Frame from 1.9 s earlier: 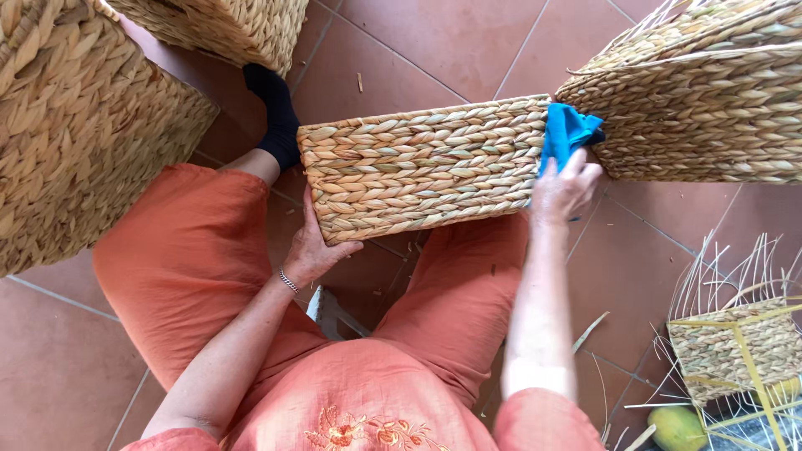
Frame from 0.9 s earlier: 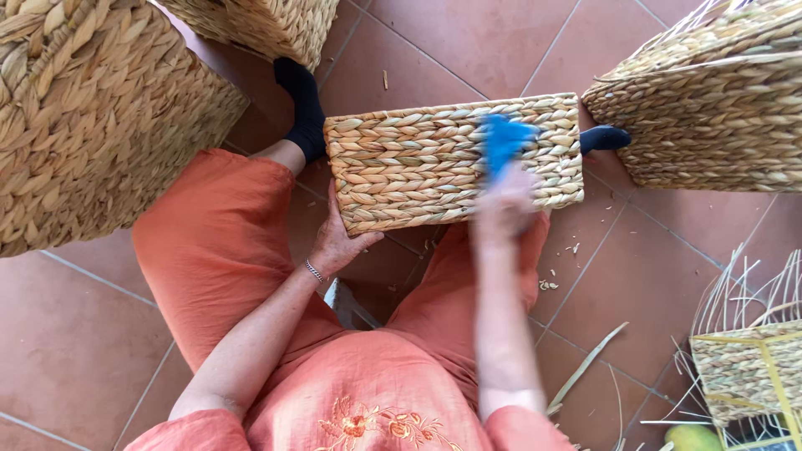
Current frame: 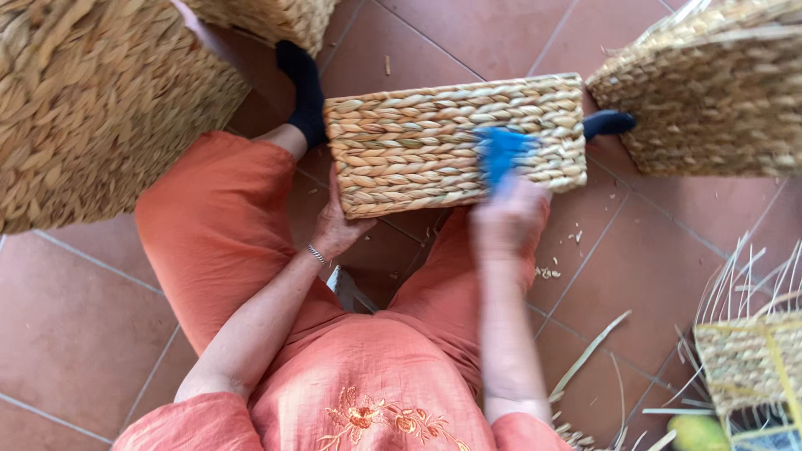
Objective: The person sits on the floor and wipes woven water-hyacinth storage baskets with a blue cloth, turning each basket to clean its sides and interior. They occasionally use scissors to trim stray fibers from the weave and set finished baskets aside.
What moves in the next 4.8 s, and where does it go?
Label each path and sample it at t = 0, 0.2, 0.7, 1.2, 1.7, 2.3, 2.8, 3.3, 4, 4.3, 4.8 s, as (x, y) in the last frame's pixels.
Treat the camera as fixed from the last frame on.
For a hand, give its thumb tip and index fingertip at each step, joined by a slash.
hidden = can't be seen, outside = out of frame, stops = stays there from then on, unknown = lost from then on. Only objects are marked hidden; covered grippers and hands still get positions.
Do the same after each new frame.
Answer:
small woven basket with handle cutouts: (454, 145) (449, 143) (441, 148) (443, 141) (449, 149) (467, 146) (461, 152) (464, 181) (482, 166) (489, 165) (470, 161)
blue cloth: (503, 155) (339, 192) (586, 145) (313, 194) (596, 119) (312, 121) (344, 120) (629, 85) (642, 135) (408, 214) (515, 138)
left hand: (374, 221)/(329, 165) (367, 225)/(328, 170) (373, 222)/(328, 167) (365, 226)/(330, 175) (385, 219)/(343, 167) (380, 214)/(346, 163) (338, 173)/(325, 149) (375, 214)/(355, 167) (426, 256)/(384, 187) (419, 264)/(388, 194) (410, 246)/(375, 168)
right hand: (500, 192)/(507, 182) (371, 215)/(367, 191) (567, 169)/(590, 163) (341, 215)/(338, 195) (567, 143)/(587, 135) (339, 153)/(340, 121) (356, 124)/(362, 103) (665, 90)/(636, 57) (628, 144)/(661, 141) (432, 245)/(446, 222) (487, 174)/(535, 146)

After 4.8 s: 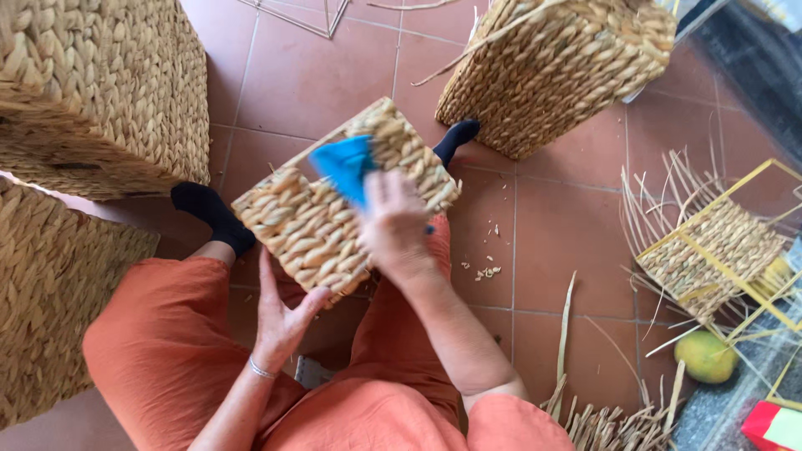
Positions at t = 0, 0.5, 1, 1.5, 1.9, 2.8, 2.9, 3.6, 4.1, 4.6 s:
small woven basket with handle cutouts: (345, 203) (315, 179) (354, 183) (326, 190) (328, 190) (326, 186) (327, 185) (335, 177) stops
blue cloth: (348, 169) (353, 171) (353, 171) (353, 171) (353, 171) (353, 171) (353, 171) (353, 171) (353, 171) (367, 138)
black metal scissors: (480, 345) (480, 345) (471, 364) (467, 366) (470, 360) (464, 208) (463, 208) (461, 209) (479, 345) (467, 350)
left hand: (324, 290)/(270, 242) (270, 260)/(243, 233) (394, 176)/(401, 167) (410, 173)/(406, 171) (411, 165)/(409, 167) (418, 167)/(416, 171) (423, 169)/(420, 171) (435, 145)/(437, 144) (332, 237)/(367, 158) (343, 149)/(337, 131)
right hand: (354, 205)/(372, 169) (424, 233)/(427, 222) (444, 358)/(468, 358) (446, 366)/(473, 368) (457, 357)/(489, 362) (430, 224)/(445, 201) (427, 222)/(443, 199) (434, 224)/(451, 208) (468, 341)/(482, 341) (447, 351)/(471, 353)

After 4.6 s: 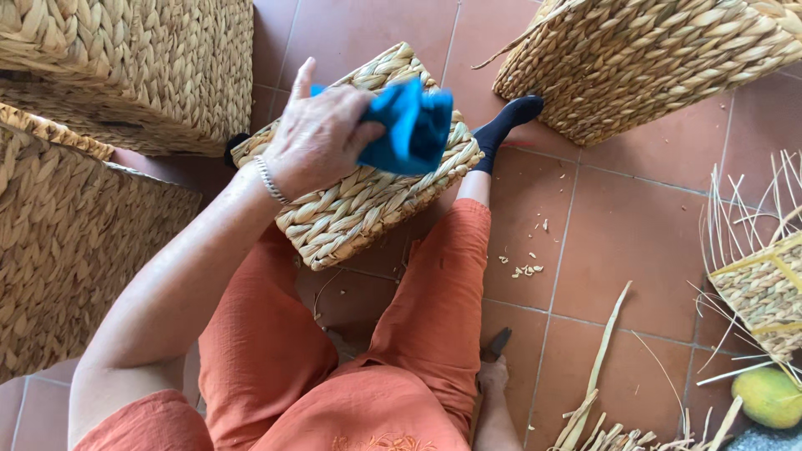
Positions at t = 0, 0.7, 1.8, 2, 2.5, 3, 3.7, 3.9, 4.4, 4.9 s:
small woven basket with handle cutouts: (361, 163) (361, 165) (356, 166) (357, 167) (356, 163) (371, 155) (366, 140) stops
blue cloth: (401, 128) (370, 162) (372, 161) (372, 161) (371, 158) (349, 154) (274, 214) (297, 241) (316, 282) (272, 278)
black metal scissors: (495, 347) (461, 236) (446, 219) (451, 219) (479, 234) (508, 331) hidden hidden hidden hidden
left hand: (376, 132)/(372, 109) (335, 168)/(317, 140) (333, 172)/(316, 144) (334, 173)/(317, 144) (337, 171)/(320, 142) (332, 208)/(319, 133) (289, 219)/(289, 198) (324, 244)/(323, 222) (350, 272)/(366, 242) (327, 287)/(365, 249)
right hand: (474, 344)/(499, 349) (456, 237)/(483, 218) (439, 222)/(474, 198) (445, 224)/(478, 198) (477, 228)/(483, 212) (495, 319)/(512, 319) (452, 253)/(460, 227) (337, 296)/(363, 218) (383, 277)/(386, 233) (326, 317)/(344, 249)

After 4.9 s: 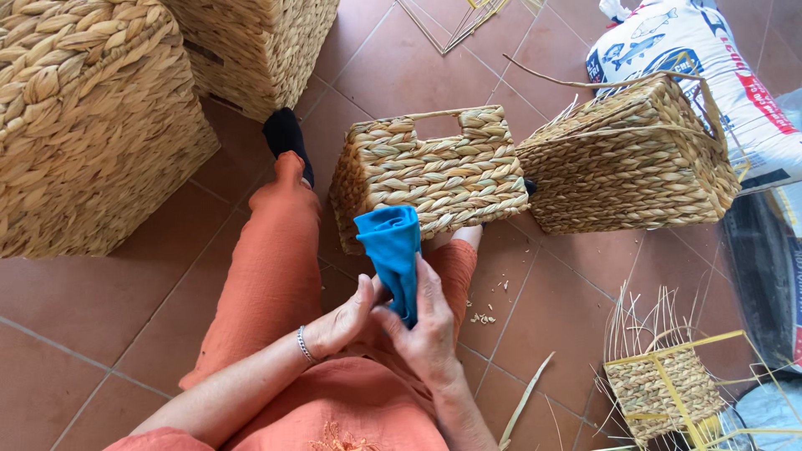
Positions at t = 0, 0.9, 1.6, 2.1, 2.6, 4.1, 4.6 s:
small woven basket with handle cutouts: (431, 178) (436, 174) (434, 176) (415, 183) (371, 218) (302, 205) (330, 185)
blue cloth: (393, 257) (353, 198) (342, 194) (386, 187) (467, 162) (409, 218) (450, 219)
left hand: (375, 282)/(405, 262) (388, 281)/(386, 221) (367, 286)/(375, 230) (350, 287)/(357, 241) (331, 276)/(343, 235) (206, 231)/(184, 202) (223, 177)/(198, 160)
right hand: (378, 306)/(418, 255) (389, 227)/(390, 194) (384, 221)/(379, 194) (395, 235)/(400, 234) (463, 188)/(475, 181) (410, 232)/(418, 229) (453, 217)/(450, 211)

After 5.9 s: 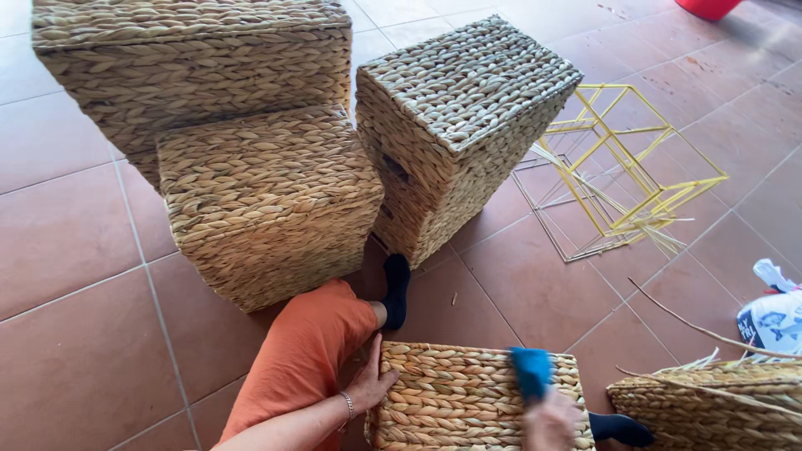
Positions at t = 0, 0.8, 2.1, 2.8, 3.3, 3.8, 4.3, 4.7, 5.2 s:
small woven basket with handle cutouts: (476, 398) (480, 401) (456, 419) (450, 415) (455, 409) (443, 424) (456, 420) (486, 392) (486, 418)
blue cloth: (531, 373) (464, 368) (469, 399) outside (374, 444) outside outside outside (471, 438)
left hand: (397, 373)/(377, 336) (399, 425)/(372, 355) outside/(339, 379) outside/(341, 375) outside/(339, 375) (391, 367)/(391, 349) (430, 346)/(426, 353) (403, 366)/(403, 362) (416, 352)/(427, 356)
right hand: (537, 396)/(549, 388) (483, 395)/(486, 380) (468, 441)/(479, 423) outside outside outside outside outside outside

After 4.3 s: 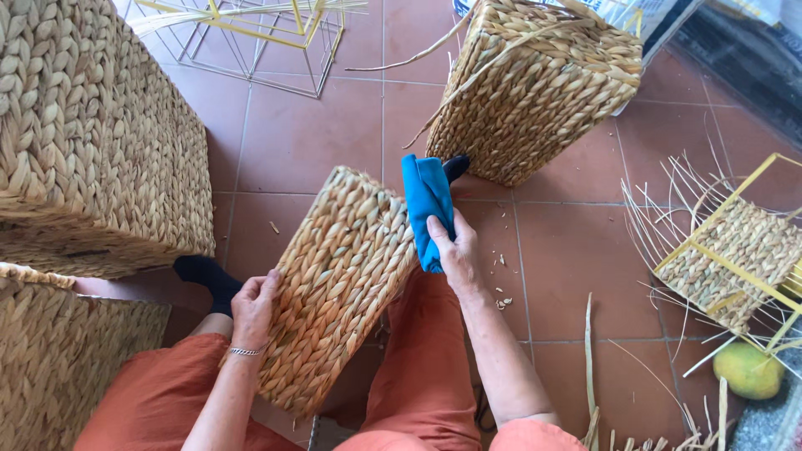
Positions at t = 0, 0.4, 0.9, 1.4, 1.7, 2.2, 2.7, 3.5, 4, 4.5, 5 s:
small woven basket with handle cutouts: (336, 288) (353, 240) (344, 268) (357, 268) (364, 243) (350, 267) (362, 259) (362, 260) (362, 251) (363, 253) (351, 254)
blue cloth: (427, 207) (349, 310) (312, 306) (366, 168) (302, 323) (372, 161) (329, 278) (333, 239) (311, 339) (390, 214) (375, 212)
left hand: (274, 269)/(281, 274) (283, 300)/(284, 296) (248, 295)/(267, 283) (282, 280)/(291, 302) (280, 276)/(294, 294) (281, 279)/(297, 289) (286, 276)/(303, 285) (280, 275)/(310, 289) (286, 276)/(299, 267) (288, 247)/(297, 256) (263, 251)/(258, 246)
right hand: (431, 218)/(430, 205) (365, 342)/(372, 309) (344, 349)/(343, 310) (391, 189)/(390, 166) (349, 347)/(330, 321) (393, 184)/(396, 164) (379, 290)/(361, 269) (379, 252)/(362, 231) (361, 356)/(335, 332) (415, 238)/(409, 208) (419, 230)/(400, 207)

